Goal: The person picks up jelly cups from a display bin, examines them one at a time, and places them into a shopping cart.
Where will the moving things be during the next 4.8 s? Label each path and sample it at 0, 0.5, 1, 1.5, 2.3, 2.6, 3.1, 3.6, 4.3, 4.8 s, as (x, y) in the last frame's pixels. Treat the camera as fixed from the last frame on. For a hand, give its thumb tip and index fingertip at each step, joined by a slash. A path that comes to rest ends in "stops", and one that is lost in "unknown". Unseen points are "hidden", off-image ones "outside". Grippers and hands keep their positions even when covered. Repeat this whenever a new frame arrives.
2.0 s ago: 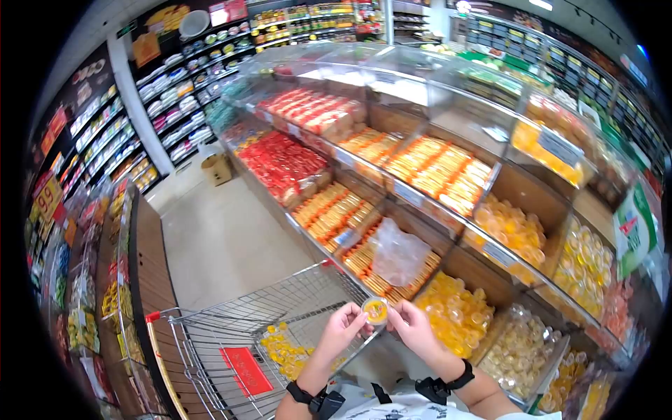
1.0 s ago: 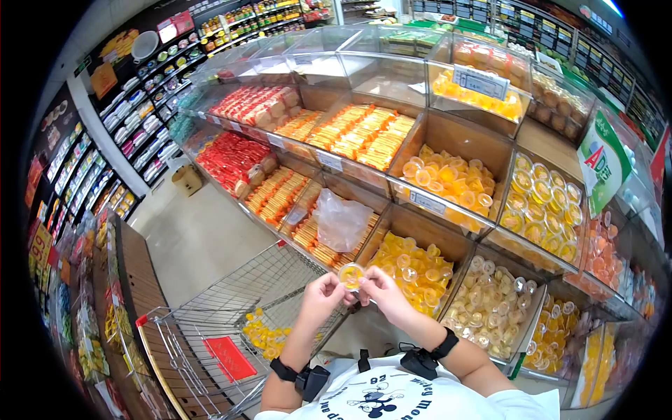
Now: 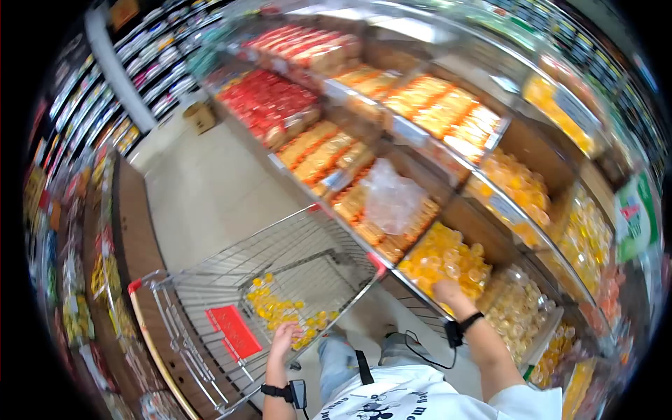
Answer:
yellow jelly cup: hidden hidden hidden (279, 294) (347, 275) (442, 312) (524, 311) (516, 301) (490, 274) hidden
left hand: (292, 326)/(297, 324) (264, 326)/(267, 326) (273, 329)/(271, 327) (271, 313)/(276, 315) (336, 272)/(332, 275) (436, 307)/(427, 309) (518, 313)/(511, 328) (512, 301)/(505, 314) (377, 319)/(380, 321) (307, 323)/(311, 324)
right hand: (436, 290)/(439, 291) (294, 295)/(297, 293) (290, 305)/(288, 301) (278, 297)/(281, 292) (357, 292)/(360, 271) (464, 303)/(457, 310) (533, 311)/(528, 320) (524, 302)/(520, 312) (494, 278)/(491, 280) (402, 283)/(402, 282)

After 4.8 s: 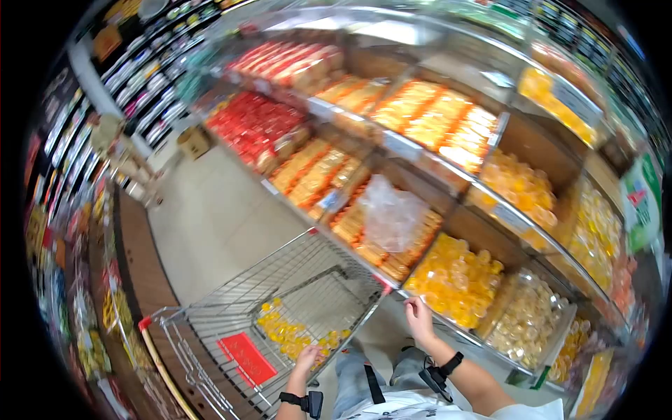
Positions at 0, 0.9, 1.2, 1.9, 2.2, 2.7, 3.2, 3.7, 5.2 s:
yellow jelly cup: hidden hidden (291, 322) (255, 308) (306, 340) (487, 366) (517, 364) (447, 366) hidden
left hand: (317, 349)/(321, 349) (287, 349)/(288, 349) (291, 359)/(293, 358) (248, 307)/(252, 314) (291, 336)/(292, 347) (482, 363)/(470, 374) (512, 359)/(502, 369) (443, 369)/(434, 371) (287, 359)/(289, 361)
right hand: (408, 305)/(408, 304) (298, 325)/(296, 322) (296, 326)/(294, 321) (260, 310)/(265, 314) (320, 345)/(330, 352) (496, 366)/(497, 373) (526, 365)/(524, 373) (454, 367)/(458, 373) (318, 320)/(320, 321)

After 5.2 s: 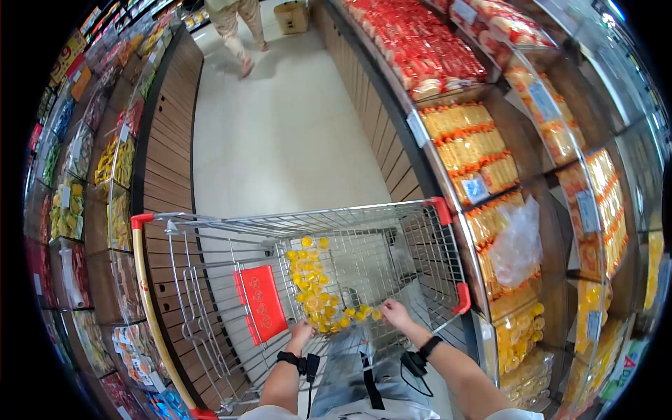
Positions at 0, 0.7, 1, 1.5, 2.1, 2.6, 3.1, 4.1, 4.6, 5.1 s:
yellow jelly cup: hidden (357, 313) (354, 315) (486, 399) outside (550, 419) (548, 414) hidden hidden hidden
left hand: (312, 324)/(311, 326) (308, 322)/(310, 322) (323, 315)/(322, 315) (478, 402)/(479, 392) outside outside/(555, 411) outside/(553, 408) (402, 363)/(403, 353) (305, 343)/(306, 339) (289, 337)/(288, 331)
right hand: (383, 307)/(382, 308) (364, 308)/(367, 308) (356, 315)/(358, 314) (493, 399)/(497, 398) outside (553, 417)/outside (548, 414)/(544, 416) (515, 352)/(512, 350) (420, 328)/(418, 326) (323, 245)/(324, 242)

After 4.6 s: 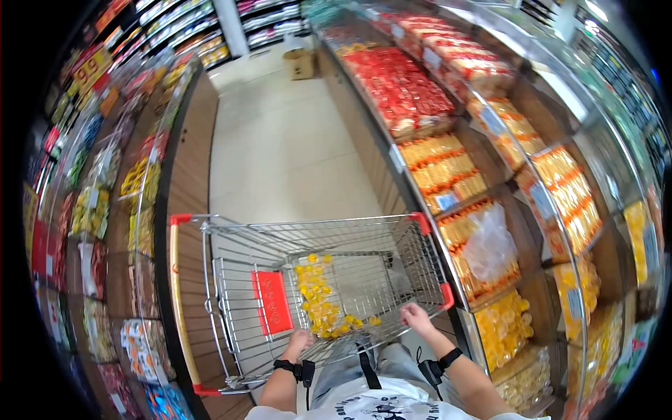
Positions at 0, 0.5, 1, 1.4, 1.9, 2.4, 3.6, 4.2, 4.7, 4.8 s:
yellow jelly cup: hidden (321, 251) (325, 255) (307, 274) (275, 302) (238, 403) outside (527, 311) hidden hidden
left hand: (308, 333)/(309, 332) (294, 327)/(294, 324) (306, 320)/(306, 317) (298, 303)/(298, 299) (270, 308)/(271, 293) (225, 411)/(228, 411) outside (435, 362)/(435, 360) (356, 382)/(359, 378) (342, 384)/(346, 380)
right hand: (403, 311)/(402, 310) (325, 252)/(327, 251) (326, 257)/(326, 257) (312, 272)/(315, 272) (285, 299)/(292, 300) (234, 389)/(242, 392) outside (529, 311)/(529, 312) (507, 317)/(510, 312) (493, 320)/(496, 314)

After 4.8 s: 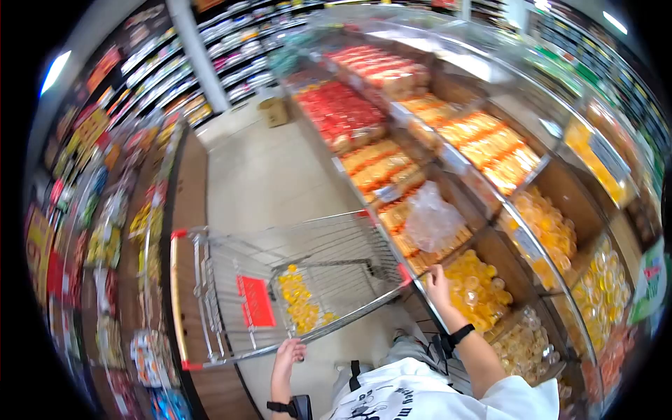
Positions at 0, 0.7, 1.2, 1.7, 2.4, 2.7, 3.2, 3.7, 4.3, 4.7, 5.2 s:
yellow jelly cup: (329, 316) (329, 316) (329, 316) (348, 312) (243, 268) (205, 297) (162, 361) (177, 391) (276, 357) (400, 303) hidden
left hand: (292, 342)/(298, 342) (254, 342)/(258, 340) (264, 311)/(267, 310) (292, 319)/(293, 320) (238, 274)/(242, 279) (204, 303)/(206, 310) (164, 359)/(165, 367) (180, 387)/(174, 391) (275, 353)/(262, 353) (384, 308)/(381, 305) (327, 306)/(328, 308)
right hand: (430, 275)/(432, 270) (314, 304)/(317, 301) (341, 300)/(346, 299) (349, 314)/(353, 313) (249, 266)/(256, 268) (213, 293)/(222, 298) (177, 353)/(186, 364) (200, 388)/(209, 398) (284, 361)/(291, 372) (406, 309)/(406, 317) (452, 275)/(453, 279)

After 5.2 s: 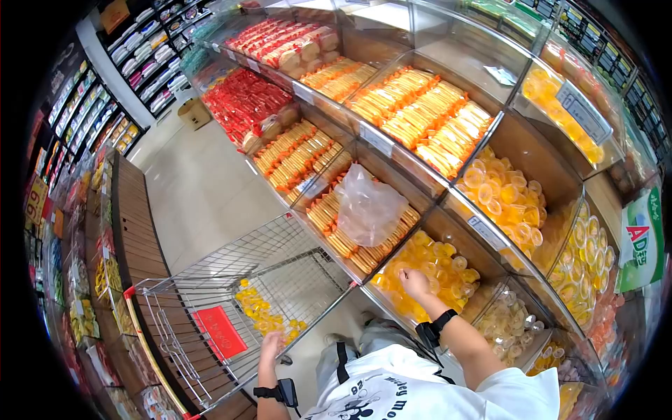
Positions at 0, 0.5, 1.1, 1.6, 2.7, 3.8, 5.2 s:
yellow jelly cup: hidden hidden hidden (245, 294) (316, 348) (374, 326) hidden
left hand: (278, 332)/(281, 333) (249, 336)/(252, 335) (259, 328)/(259, 327) (244, 319)/(247, 318) (306, 353)/(313, 335) (371, 329)/(371, 311) (244, 319)/(247, 314)
right hand: (401, 273)/(404, 276) (285, 301)/(288, 298) (253, 298)/(254, 302) (247, 295)/(250, 297) (330, 356)/(338, 359) outside (277, 417)/(255, 414)

